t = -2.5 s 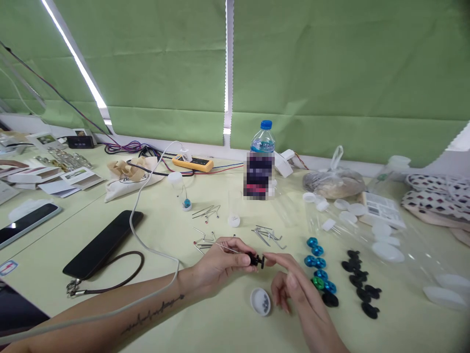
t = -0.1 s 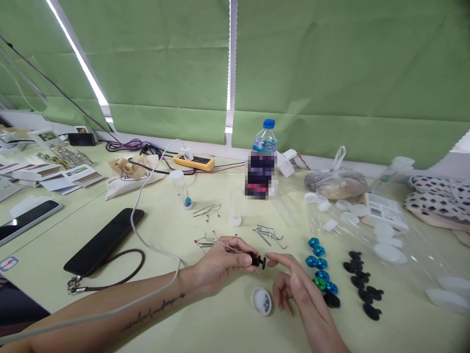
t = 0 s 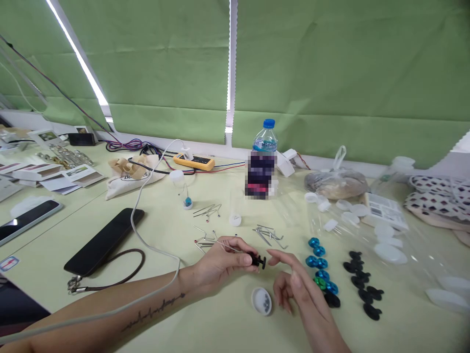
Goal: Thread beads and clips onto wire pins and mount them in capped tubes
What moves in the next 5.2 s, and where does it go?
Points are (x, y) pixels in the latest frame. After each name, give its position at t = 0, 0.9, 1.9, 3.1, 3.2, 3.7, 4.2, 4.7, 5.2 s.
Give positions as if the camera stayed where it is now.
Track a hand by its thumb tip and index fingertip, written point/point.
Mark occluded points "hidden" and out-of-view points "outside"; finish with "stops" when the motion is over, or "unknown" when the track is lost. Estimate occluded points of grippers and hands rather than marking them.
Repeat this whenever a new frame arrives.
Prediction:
wire pin with black clips: (256, 260) (256, 260) (255, 259) (256, 260) (256, 259) (256, 260) (257, 261) (264, 276) (252, 262)
left hand: (253, 261)/(252, 254) (254, 262)/(252, 255) (254, 261)/(252, 255) (255, 262)/(252, 255) (254, 262)/(252, 255) (254, 261)/(252, 255) (255, 263)/(254, 255) (267, 289)/(267, 273) (256, 257)/(262, 249)
right hand: (289, 269)/(269, 256) (286, 270)/(266, 258) (289, 269)/(267, 256) (288, 268)/(266, 260) (290, 268)/(269, 254) (288, 270)/(264, 268) (288, 269)/(269, 260) (272, 278)/(267, 285) (281, 271)/(270, 270)

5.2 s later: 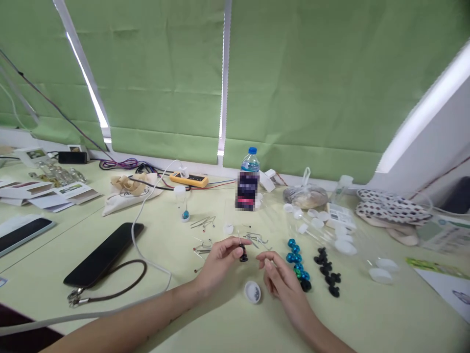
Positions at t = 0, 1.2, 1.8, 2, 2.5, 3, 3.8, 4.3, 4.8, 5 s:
wire pin with black clips: (244, 254) (260, 263) (275, 268) (280, 255) (279, 244) (260, 249) (242, 261) (242, 259) (242, 255) (241, 255)
clear plastic tube with white cap: (228, 220) (228, 220) (242, 235) (239, 237) (248, 250) (248, 249) (252, 263) stops
left hand: (246, 248)/(251, 245) (228, 216)/(222, 203) (245, 247)/(247, 231) (247, 249)/(244, 231) (249, 266)/(255, 242) (247, 259)/(255, 238) (252, 273)/(262, 250) (253, 275)/(259, 246) (249, 263)/(254, 251) (247, 261)/(254, 249)
right hand: (265, 259)/(258, 263) (286, 257)/(279, 259) (294, 251)/(288, 262) (300, 246)/(296, 254) (315, 240)/(307, 242) (295, 254)/(287, 241) (283, 281)/(263, 262) (280, 280)/(261, 264) (284, 278)/(266, 266) (278, 269)/(264, 269)

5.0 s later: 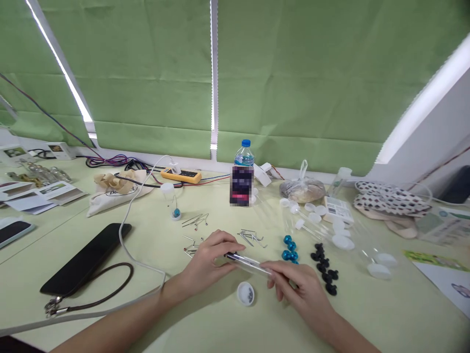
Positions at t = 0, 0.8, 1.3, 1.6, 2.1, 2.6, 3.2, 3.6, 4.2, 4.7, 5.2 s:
wire pin with black clips: (233, 256) (244, 250) (241, 246) (240, 250) (232, 257) (229, 246) (233, 258) (232, 257) (233, 260) (220, 232) (226, 235)
clear plastic tube with white cap: (246, 264) (238, 244) (238, 244) (239, 248) (245, 262) (239, 248) (247, 267) (249, 266) (250, 269) (223, 227) (226, 231)
left hand: (240, 263)/(247, 250) (232, 247)/(238, 234) (235, 251)/(238, 235) (235, 254)/(240, 236) (239, 264)/(246, 249) (237, 255)/(240, 237) (240, 263)/(247, 252) (236, 256)/(247, 248) (235, 257)/(249, 249) (230, 234)/(229, 226) (232, 242)/(230, 237)
right hand: (273, 271)/(258, 271) (284, 251)/(283, 268) (274, 253)/(265, 253) (276, 258)/(264, 256) (269, 269)/(253, 267) (281, 283)/(262, 258) (258, 291)/(243, 273) (279, 288)/(245, 266) (275, 295)/(241, 270) (290, 253)/(276, 240) (300, 236)/(293, 234)

